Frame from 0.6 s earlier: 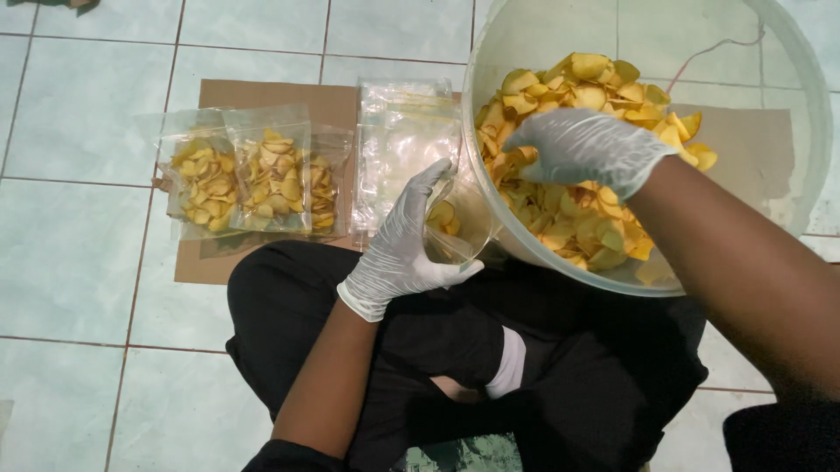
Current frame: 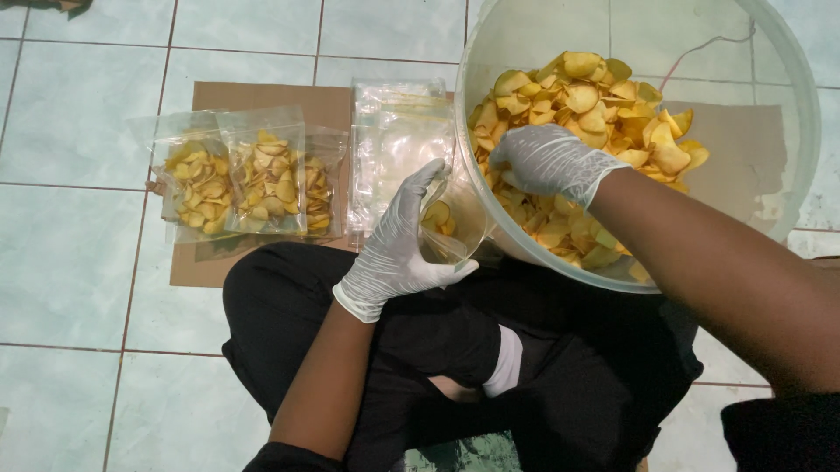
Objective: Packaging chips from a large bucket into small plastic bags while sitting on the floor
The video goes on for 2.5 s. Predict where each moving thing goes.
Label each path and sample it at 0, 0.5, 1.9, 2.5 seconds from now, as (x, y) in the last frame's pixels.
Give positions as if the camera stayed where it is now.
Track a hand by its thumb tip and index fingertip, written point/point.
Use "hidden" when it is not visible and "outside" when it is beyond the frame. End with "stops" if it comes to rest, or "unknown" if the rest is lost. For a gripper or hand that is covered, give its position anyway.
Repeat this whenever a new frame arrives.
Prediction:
right hand: (508, 175)/(493, 169) (512, 158)/(504, 159) (483, 193)/(471, 180) (513, 171)/(494, 142)

